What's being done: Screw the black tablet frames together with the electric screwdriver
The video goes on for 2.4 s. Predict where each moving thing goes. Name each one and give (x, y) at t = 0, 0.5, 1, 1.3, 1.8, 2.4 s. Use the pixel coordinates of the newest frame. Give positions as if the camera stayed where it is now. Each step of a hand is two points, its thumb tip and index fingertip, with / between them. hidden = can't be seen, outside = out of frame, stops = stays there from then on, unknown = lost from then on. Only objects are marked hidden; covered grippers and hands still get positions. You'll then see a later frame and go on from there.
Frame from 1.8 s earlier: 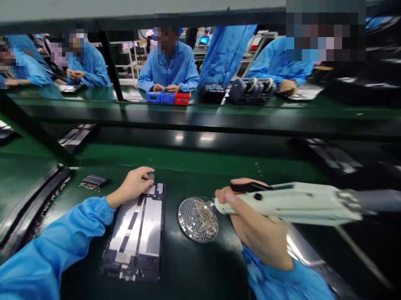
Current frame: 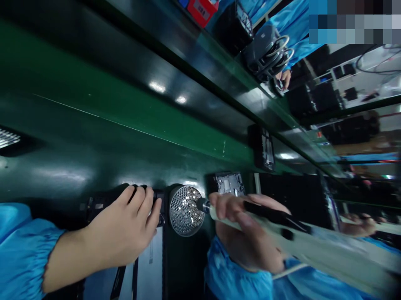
white electric screwdriver: (301, 246) (242, 233) (229, 230) (249, 232) (281, 232) (281, 243)
right hand: (244, 215)/(261, 200) (191, 209)/(199, 197) (184, 207)/(192, 207) (203, 210)/(214, 200) (221, 211)/(234, 201) (232, 219)/(249, 207)

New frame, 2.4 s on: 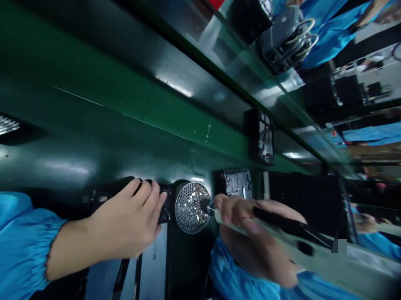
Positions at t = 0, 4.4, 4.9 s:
white electric screwdriver: (307, 248) outside outside
black tablet frame: (262, 137) hidden (135, 256)
right hand: (246, 218)/(269, 207) outside (374, 205)/(371, 189)

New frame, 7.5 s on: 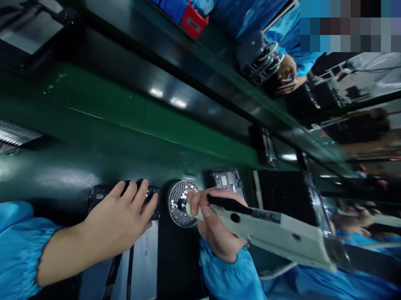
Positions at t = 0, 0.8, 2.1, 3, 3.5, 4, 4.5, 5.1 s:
white electric screwdriver: (266, 229) (263, 239) (224, 206) (250, 211) (250, 212) (263, 237) (214, 238) (212, 237)
right hand: (204, 206)/(215, 195) (210, 215)/(227, 200) (181, 196)/(189, 185) (193, 196)/(201, 186) (193, 196)/(201, 187) (219, 216)/(239, 200) (178, 223)/(182, 206) (177, 222)/(179, 212)

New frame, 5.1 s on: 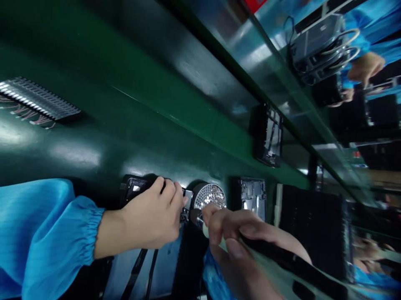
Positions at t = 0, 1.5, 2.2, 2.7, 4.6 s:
white electric screwdriver: (298, 275) hidden outside outside outside
black tablet frame: (152, 240) (141, 194) (127, 23) stops
black tablet frame: (270, 135) (270, 135) (281, 119) (292, 101) (153, 231)
left hand: (181, 221)/(186, 198) (143, 252)/(159, 238) unknown
right hand: (225, 235)/(247, 233) outside outside outside (362, 231)/(371, 216)

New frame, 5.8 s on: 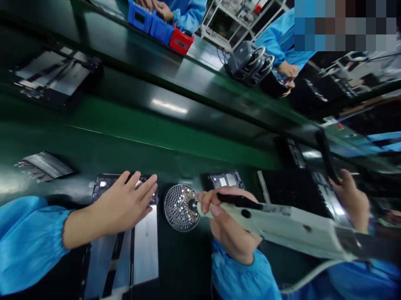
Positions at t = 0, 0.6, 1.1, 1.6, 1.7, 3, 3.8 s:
white electric screwdriver: (276, 223) (235, 223) (226, 217) (195, 187) (194, 186) (220, 219) (204, 214)
left hand: (151, 204)/(157, 186) (155, 214)/(156, 193) stops
right hand: (212, 205)/(224, 191) (183, 209)/(189, 198) (189, 202)/(195, 189) (167, 188)/(169, 171) (167, 189)/(168, 171) (184, 212)/(189, 198) (181, 212)/(183, 192)

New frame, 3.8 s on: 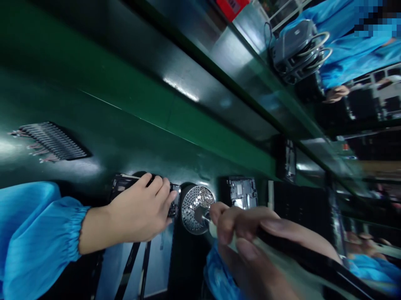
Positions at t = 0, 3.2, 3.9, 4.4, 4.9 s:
white electric screwdriver: (307, 271) hidden hidden hidden outside
black tablet frame: (242, 193) (239, 207) (268, 195) (137, 232) (140, 230)
left hand: (173, 216)/(174, 191) (247, 257)/(245, 238) (212, 211)/(234, 188) (92, 220)/(88, 200) (75, 156)/(70, 148)

